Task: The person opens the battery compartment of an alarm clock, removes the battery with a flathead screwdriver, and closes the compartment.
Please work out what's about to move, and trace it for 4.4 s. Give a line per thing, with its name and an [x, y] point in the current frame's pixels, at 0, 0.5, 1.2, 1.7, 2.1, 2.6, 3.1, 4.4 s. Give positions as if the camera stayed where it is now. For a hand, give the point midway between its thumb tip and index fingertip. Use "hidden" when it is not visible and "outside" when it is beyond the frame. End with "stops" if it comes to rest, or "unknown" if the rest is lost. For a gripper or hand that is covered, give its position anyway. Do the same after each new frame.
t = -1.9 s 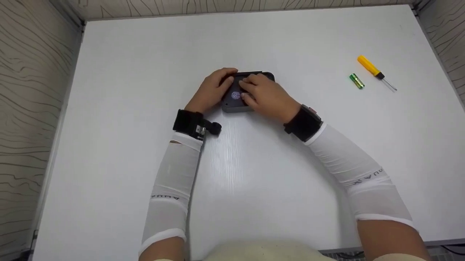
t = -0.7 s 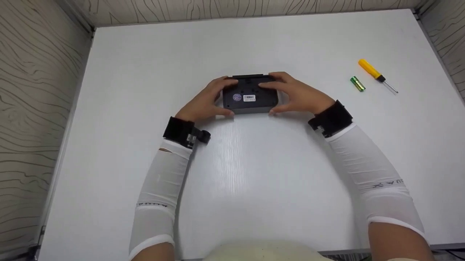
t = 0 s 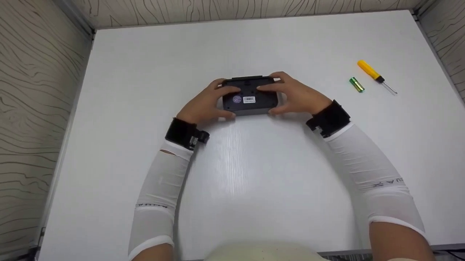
gray rectangular alarm clock: [250, 95] [249, 98] [252, 89] [249, 86] [244, 83] [245, 86] stops
left hand: [244, 110] [242, 107] [241, 89] [237, 89] [227, 81] [230, 83] [228, 84] [225, 85]
right hand: [269, 109] [269, 107] [272, 87] [275, 76] [276, 78] [275, 80] [276, 86] [276, 84]

